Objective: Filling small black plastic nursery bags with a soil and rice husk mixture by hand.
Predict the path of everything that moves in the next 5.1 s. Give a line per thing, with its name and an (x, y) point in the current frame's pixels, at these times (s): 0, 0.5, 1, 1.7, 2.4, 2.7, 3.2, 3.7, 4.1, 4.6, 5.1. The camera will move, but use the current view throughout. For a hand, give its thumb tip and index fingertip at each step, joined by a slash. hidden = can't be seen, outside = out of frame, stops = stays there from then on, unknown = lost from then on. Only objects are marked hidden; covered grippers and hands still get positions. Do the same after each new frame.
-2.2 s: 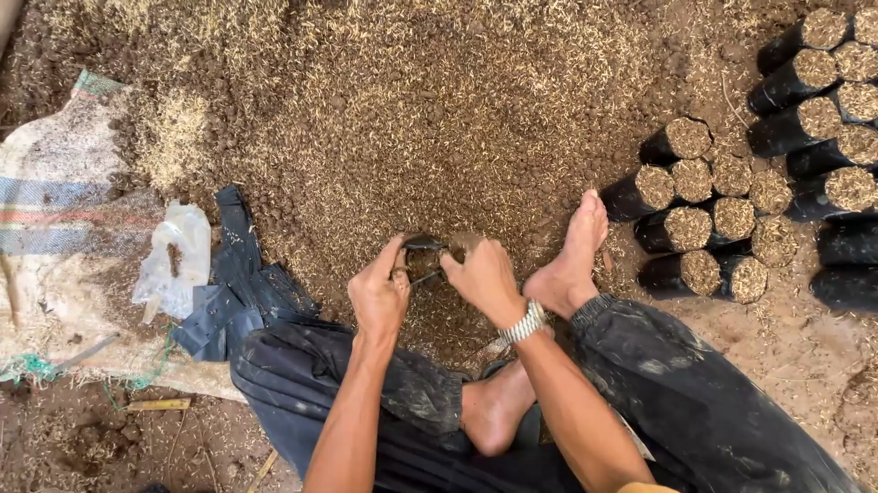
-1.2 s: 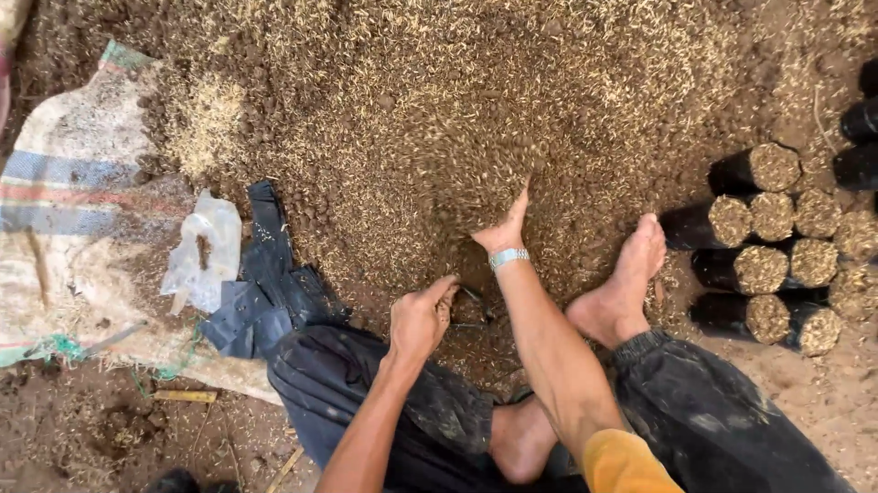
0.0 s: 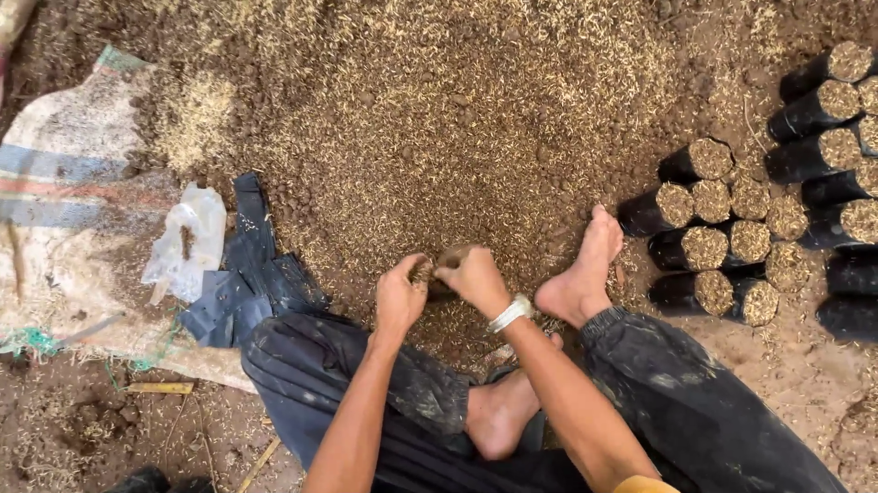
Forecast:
black plastic nursery bag: (434, 278) (451, 278) (451, 278) (445, 272) (453, 275) (444, 273) (452, 288) stops
left hand: (419, 276)/(425, 258) (400, 206)/(387, 208) (455, 230)/(446, 206) (417, 256)/(432, 243) (432, 256)/(436, 273) (438, 261)/(445, 259) (432, 275)/(436, 270) (430, 279)/(431, 260) (423, 285)/(430, 265) (430, 273)/(434, 266) (435, 272)/(438, 270)
right hand: (442, 267)/(452, 263) (497, 167)/(505, 188) (547, 229)/(523, 233) (472, 246)/(463, 249) (502, 265)/(470, 300) (530, 249)/(474, 274) (529, 187)/(504, 213) (466, 229)/(468, 221) (462, 274)/(485, 292) (471, 267)/(479, 272) (461, 280)/(461, 283)

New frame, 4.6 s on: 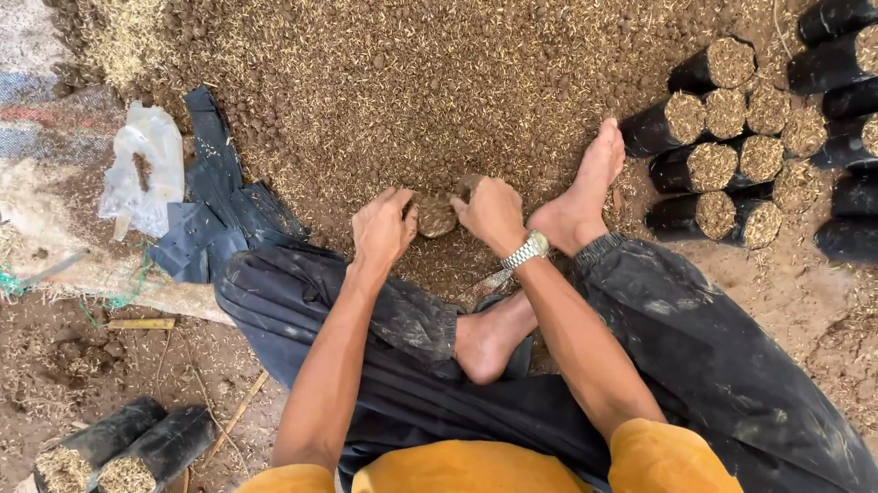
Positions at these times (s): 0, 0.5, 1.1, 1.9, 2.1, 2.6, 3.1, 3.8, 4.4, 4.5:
left hand: (408, 205)/(413, 197) (415, 204)/(417, 201) (435, 146)/(398, 114) (464, 244)/(398, 189) (460, 247)/(397, 194) (458, 225)/(451, 205) (464, 203)/(452, 173) (410, 199)/(384, 207) (424, 216)/(406, 249) (426, 215)/(405, 247)
right hand: (453, 198)/(462, 203) (443, 212)/(442, 215) (440, 75)/(453, 96) (435, 180)/(429, 160) (428, 196)/(427, 185) (488, 173)/(485, 166) (491, 176)/(487, 170) (450, 195)/(468, 210) (439, 213)/(461, 208) (442, 212)/(458, 212)

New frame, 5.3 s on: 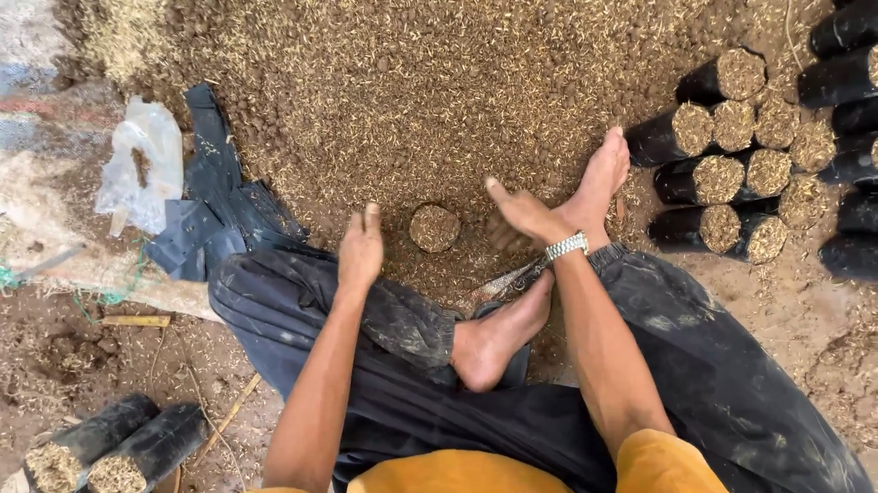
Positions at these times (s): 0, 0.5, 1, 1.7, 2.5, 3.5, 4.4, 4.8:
left hand: (376, 204)/(371, 217) (433, 152)/(430, 144) (468, 269)/(397, 207) (463, 258)/(453, 212) (411, 194)/(394, 173) (452, 167)/(426, 137) (409, 226)/(392, 262) (356, 197)/(388, 221)
right hand: (474, 183)/(488, 227) (479, 117)/(468, 139) (436, 171)/(440, 173) (500, 178)/(501, 173) (505, 182)/(504, 182) (488, 186)/(489, 185) (451, 225)/(457, 240) (407, 270)/(435, 245)

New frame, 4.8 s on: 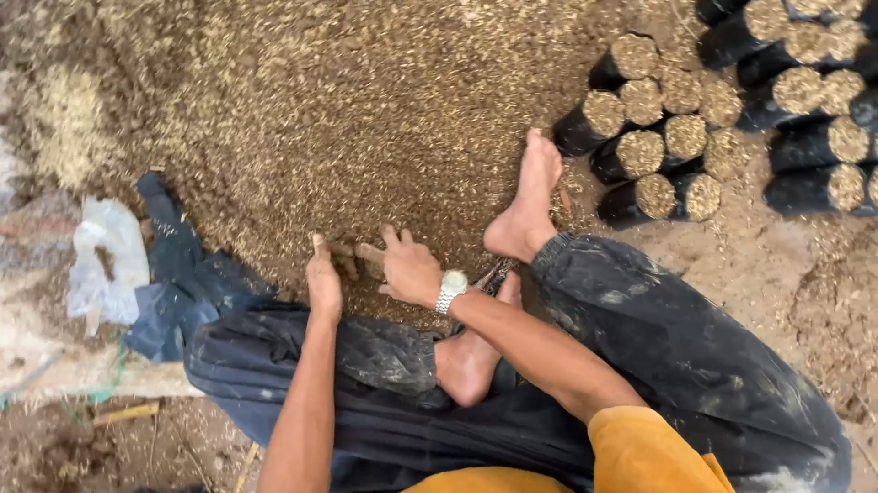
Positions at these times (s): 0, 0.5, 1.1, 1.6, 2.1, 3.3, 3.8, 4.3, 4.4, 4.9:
black plastic nursery bag: (365, 268) (549, 65) (568, 90) (580, 80) stops
black plastic nursery bag: hidden hidden hidden (229, 269) (284, 252) (330, 200) (349, 188) (360, 180) (364, 180) (372, 231)
left hand: (314, 239)/(352, 255) (396, 228)/(390, 234) (272, 254)/(258, 260) (260, 285)/(252, 289) (285, 241)/(263, 218) (384, 206)/(373, 213) (396, 209)/(390, 210) (398, 205)/(390, 211) (397, 206)/(390, 211) (373, 198)/(375, 234)
right hand: (371, 297)/(394, 268) (533, 85)/(548, 41) (535, 90)/(563, 60) (386, 234)/(386, 220) (374, 251)/(375, 247) (312, 315)/(300, 265) (296, 343)/(288, 292) (297, 347)/(277, 291) (312, 320)/(298, 271) (376, 226)/(391, 237)

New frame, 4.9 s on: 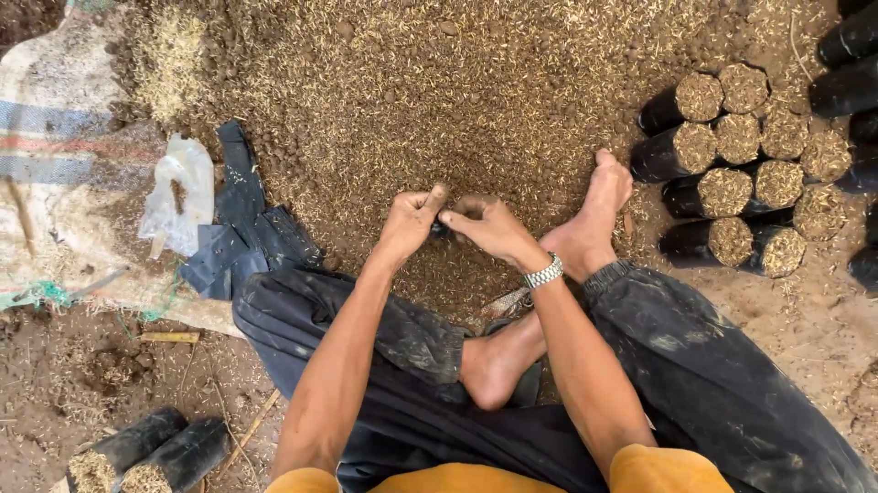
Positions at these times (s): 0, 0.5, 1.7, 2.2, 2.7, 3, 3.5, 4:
black plastic nursery bag: (439, 222) (441, 203) (402, 209) (427, 213) (438, 214) (440, 208) (380, 207) (443, 234)
left hand: (447, 190)/(440, 225) (434, 229)/(420, 232) (395, 198)/(393, 192) (414, 202)/(414, 184) (406, 199)/(419, 171) (404, 200)/(419, 169) (382, 200)/(382, 197) (430, 222)/(433, 213)
right hand: (445, 218)/(456, 232) (452, 218)/(463, 192) (491, 161)/(486, 170) (494, 182)/(471, 192) (444, 186)/(445, 191) (454, 193)/(470, 174) (455, 197)/(419, 227) (514, 141)/(482, 146)

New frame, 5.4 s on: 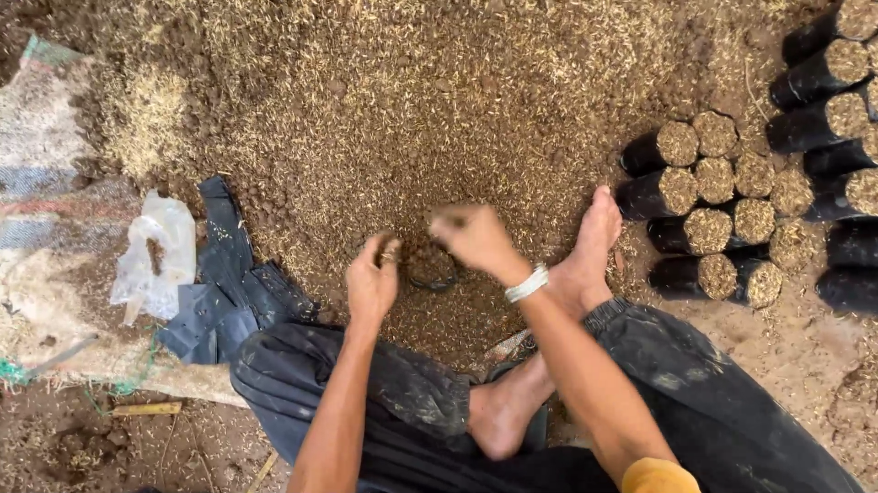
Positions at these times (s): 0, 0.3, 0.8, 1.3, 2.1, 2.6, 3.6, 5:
black plastic nursery bag: (432, 266) (432, 266) (432, 266) (432, 267) (433, 271) (440, 268) (441, 276) (435, 287)
left hand: (391, 245)/(394, 234) (367, 195)/(342, 188) (459, 181)/(453, 159) (422, 238)/(423, 242) (414, 263)/(400, 239) (427, 255)/(429, 255) (418, 262)/(420, 259) (453, 311)/(411, 264)
right hand: (433, 224)/(431, 217) (490, 115)/(489, 143) (505, 162)/(472, 165) (490, 213)/(462, 216) (446, 259)/(461, 247) (487, 280)/(428, 329) (500, 190)/(465, 195) (438, 274)/(448, 276)

